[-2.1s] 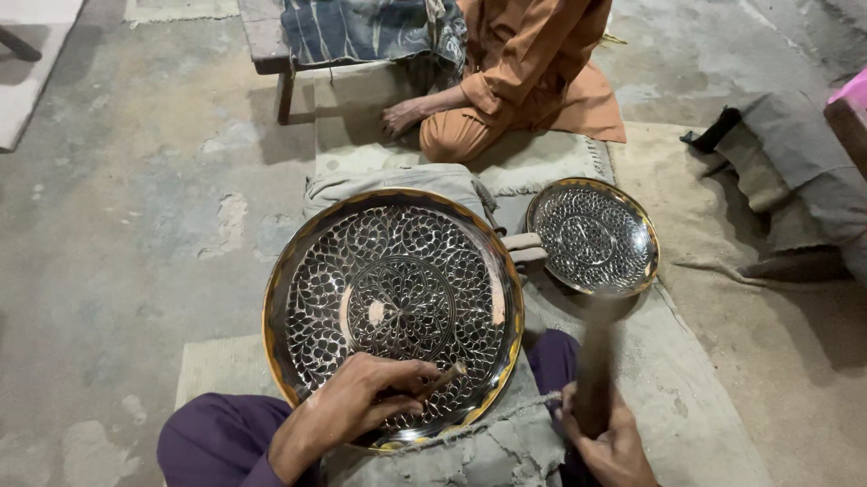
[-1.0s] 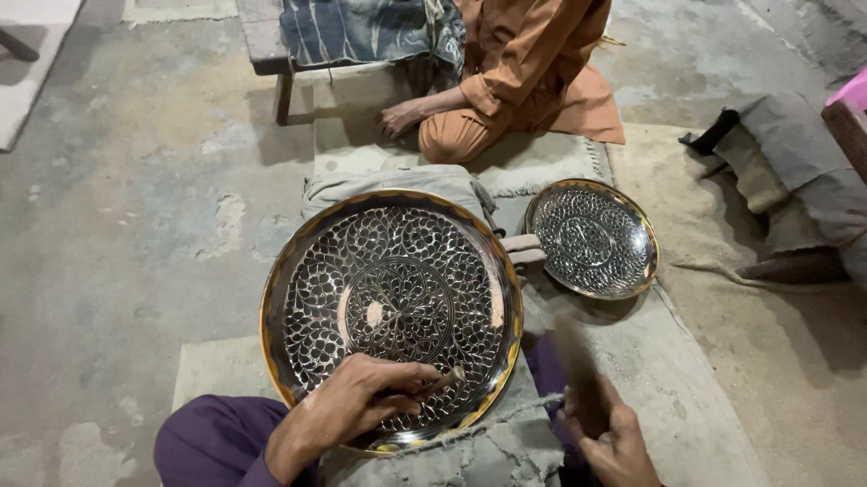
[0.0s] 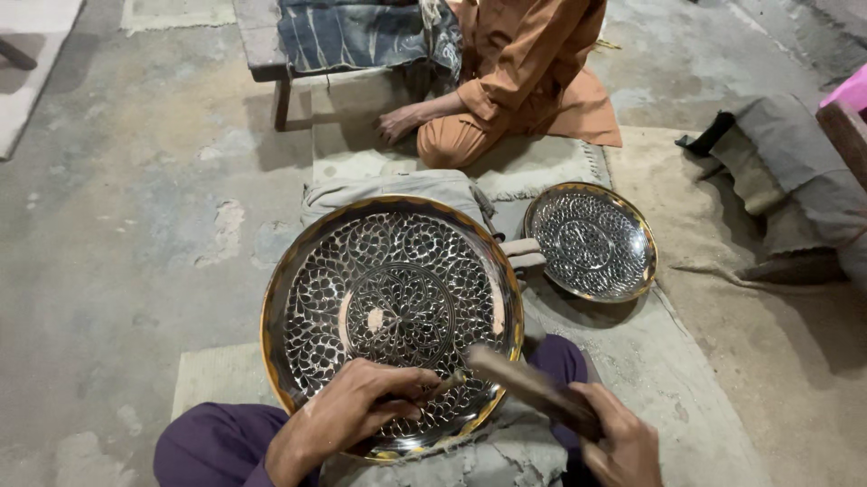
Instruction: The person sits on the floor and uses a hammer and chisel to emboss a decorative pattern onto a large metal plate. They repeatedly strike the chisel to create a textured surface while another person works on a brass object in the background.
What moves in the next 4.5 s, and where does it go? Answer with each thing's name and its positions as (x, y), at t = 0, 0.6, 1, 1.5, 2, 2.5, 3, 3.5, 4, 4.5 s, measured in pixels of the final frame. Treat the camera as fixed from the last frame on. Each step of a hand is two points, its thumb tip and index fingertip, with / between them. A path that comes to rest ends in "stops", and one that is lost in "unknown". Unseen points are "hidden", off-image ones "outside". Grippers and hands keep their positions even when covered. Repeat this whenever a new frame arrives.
wooden mallet stick: (534, 390) (591, 377) (526, 391) (589, 379) (595, 373) (583, 394) (633, 385) (614, 396) (621, 414) (629, 434)
small metal chisel: (440, 388) (439, 386) (438, 389) (442, 389) (441, 390) (438, 392) (305, 419) (227, 434) hidden hidden
gray cloth rope: (481, 432) (481, 432) (481, 432) (481, 432) (481, 432) (481, 432) (481, 432) (481, 432) (574, 418) (538, 420)
left hand: (419, 412)/(438, 376) (418, 416)/(434, 380) (415, 416)/(434, 378) (418, 415)/(436, 377) (416, 416)/(435, 377) (413, 418)/(441, 380) (243, 416)/(224, 402) (272, 429)/(262, 417) (271, 412)/(262, 400) (284, 377)/(275, 367)
right hand: (584, 429)/(576, 385) (571, 428)/(571, 385) (592, 442)/(571, 387) (568, 427)/(575, 386) (572, 422)/(577, 382) (576, 417)/(581, 374) (631, 417)/(644, 386) (608, 405)/(613, 371) (674, 327)/(667, 315) (652, 371)/(619, 335)

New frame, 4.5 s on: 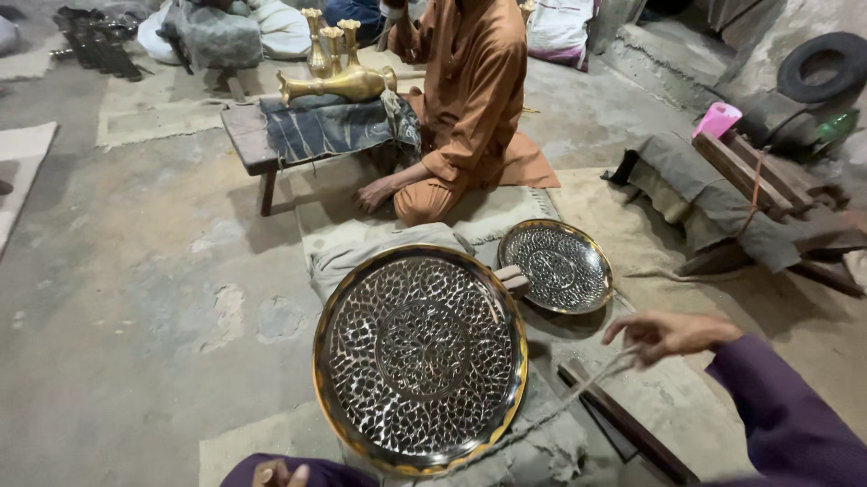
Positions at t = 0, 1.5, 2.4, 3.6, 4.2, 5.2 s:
wooden mallet stick: (631, 426) (595, 401) (626, 373) (534, 379) (566, 362) (600, 385)
small metal chisel: hidden hidden (442, 388) (472, 409) (480, 406) (487, 402)
gray cloth rope: (558, 407) hidden (524, 428) stops
left hand: (299, 452)/(288, 444) (276, 482)/(260, 471) (454, 417)/(435, 368) (469, 435)/(471, 398) (474, 434)/(477, 394) (476, 431)/(483, 388)
right hand: (635, 365)/(600, 341) (565, 365)/(561, 373) (623, 397)/(629, 376) (585, 398)/(557, 345) (586, 396)/(565, 347) (599, 404)/(579, 362)

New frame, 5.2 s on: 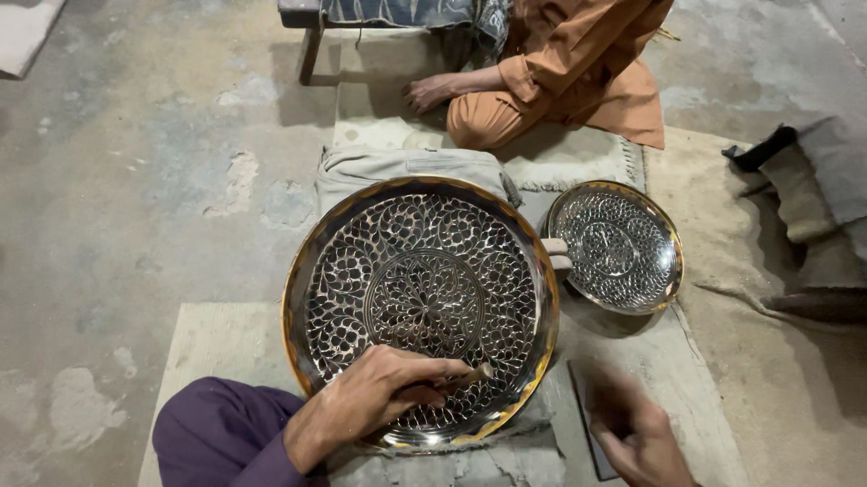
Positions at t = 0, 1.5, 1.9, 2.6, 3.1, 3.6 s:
wooden mallet stick: (606, 395) (552, 359) (568, 359) (588, 369) (568, 380) (613, 389)
left hand: (442, 403)/(467, 362) (458, 415)/(466, 368) (458, 414)/(473, 370) (454, 414)/(468, 372) stops
right hand: (596, 414)/(593, 364) (599, 418)/(590, 349) (596, 410)/(599, 350) (617, 412)/(604, 352) (615, 416)/(599, 355) (611, 417)/(606, 363)

